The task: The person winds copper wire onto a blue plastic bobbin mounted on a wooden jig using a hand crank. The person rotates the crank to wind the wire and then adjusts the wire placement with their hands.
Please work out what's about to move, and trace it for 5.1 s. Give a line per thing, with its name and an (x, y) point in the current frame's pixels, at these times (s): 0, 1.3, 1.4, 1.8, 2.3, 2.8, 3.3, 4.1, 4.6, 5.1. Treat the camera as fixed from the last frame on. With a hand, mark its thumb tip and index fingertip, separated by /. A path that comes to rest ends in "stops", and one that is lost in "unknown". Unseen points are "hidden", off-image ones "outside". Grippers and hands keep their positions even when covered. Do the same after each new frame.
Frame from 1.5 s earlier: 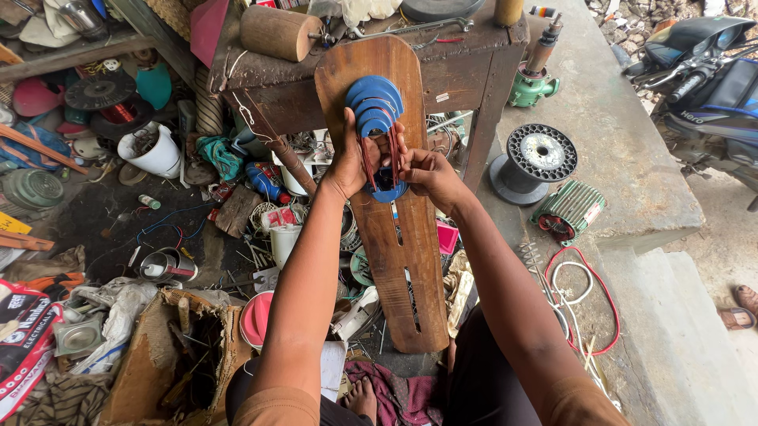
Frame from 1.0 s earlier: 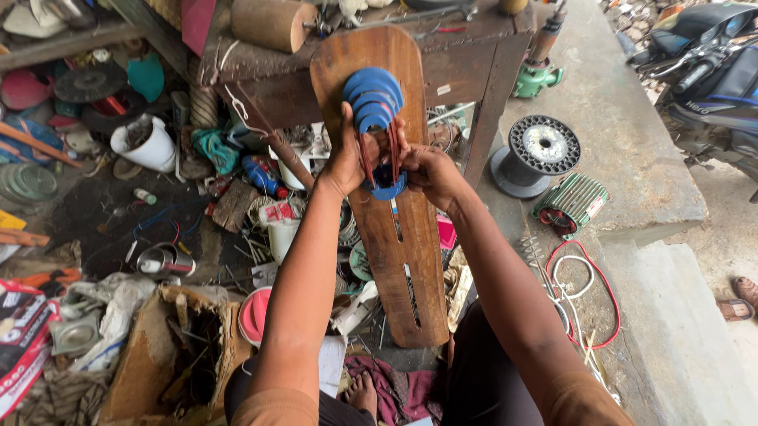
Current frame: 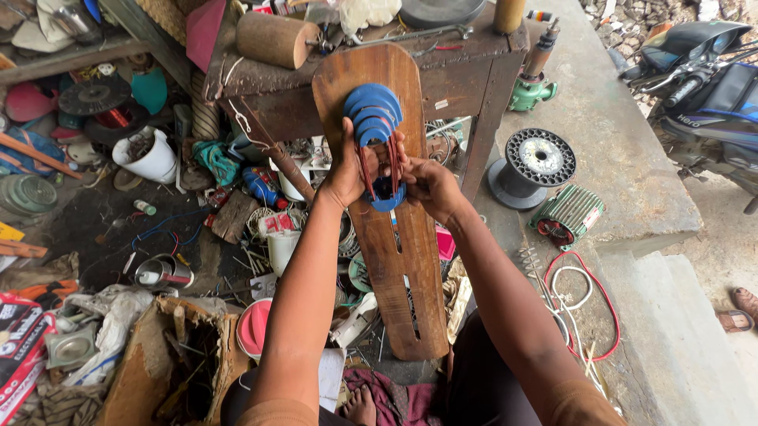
wooden winding jig with blue bobbin and copper coil: (388, 207) (393, 214) (393, 214) (394, 212) (394, 213) (398, 229) stops
left hand: (340, 118)/(401, 139) (345, 115)/(405, 139) (345, 116)/(405, 140) (344, 116)/(403, 139) (346, 115)/(404, 137) (361, 131)/(413, 153) (358, 131)/(413, 154) stops
right hand: (408, 167)/(402, 174) (407, 165)/(404, 173) (407, 166)/(402, 174) (406, 180)/(401, 175) (405, 181)/(397, 179) (409, 199)/(401, 195) (414, 199)/(412, 194) (414, 201)/(414, 199) (416, 200)/(413, 192) (411, 199)/(409, 186)

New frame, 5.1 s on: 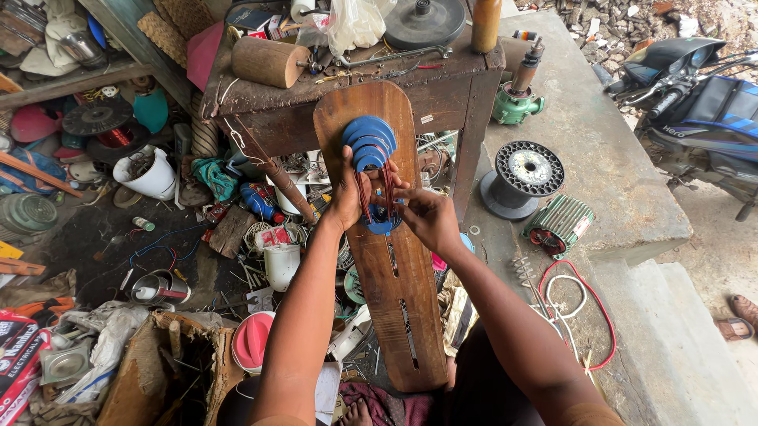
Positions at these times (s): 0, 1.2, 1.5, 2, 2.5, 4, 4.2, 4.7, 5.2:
wooden winding jig with blue bobbin and copper coil: (386, 238) (383, 239) (384, 241) (384, 241) (390, 251) (390, 251) (390, 251) (400, 286) (402, 287)
left hand: (340, 148)/(395, 169) (339, 147)/(394, 172) (340, 149)/(392, 171) (339, 153)/(394, 171) (327, 191)/(337, 188) (372, 249)/(363, 240) (370, 248)/(362, 240) (405, 336)/(423, 335) (409, 338)/(420, 337)
right hand: (399, 209)/(396, 196) (396, 218)/(395, 203) (398, 216)/(409, 209) (411, 199)/(404, 192) (425, 190)/(426, 195) (461, 253)/(460, 247) (460, 280)/(452, 269) (427, 362)/(422, 329) (416, 386)/(419, 341)

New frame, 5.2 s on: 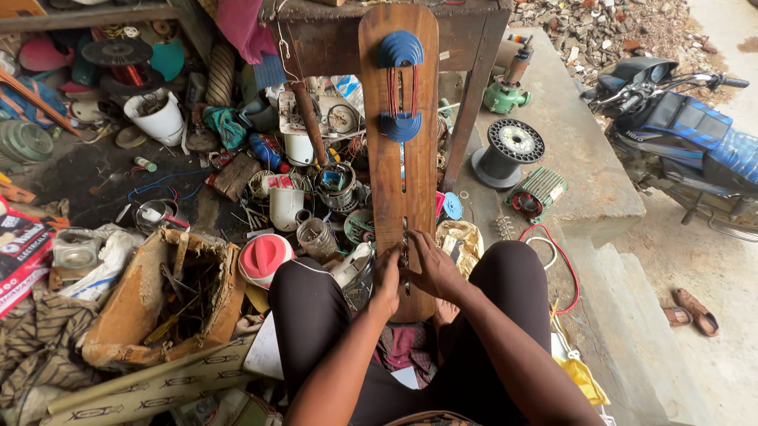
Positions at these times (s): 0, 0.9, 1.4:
right hand: (402, 272)/(408, 231) (406, 281)/(401, 268) (422, 251)/(417, 245)

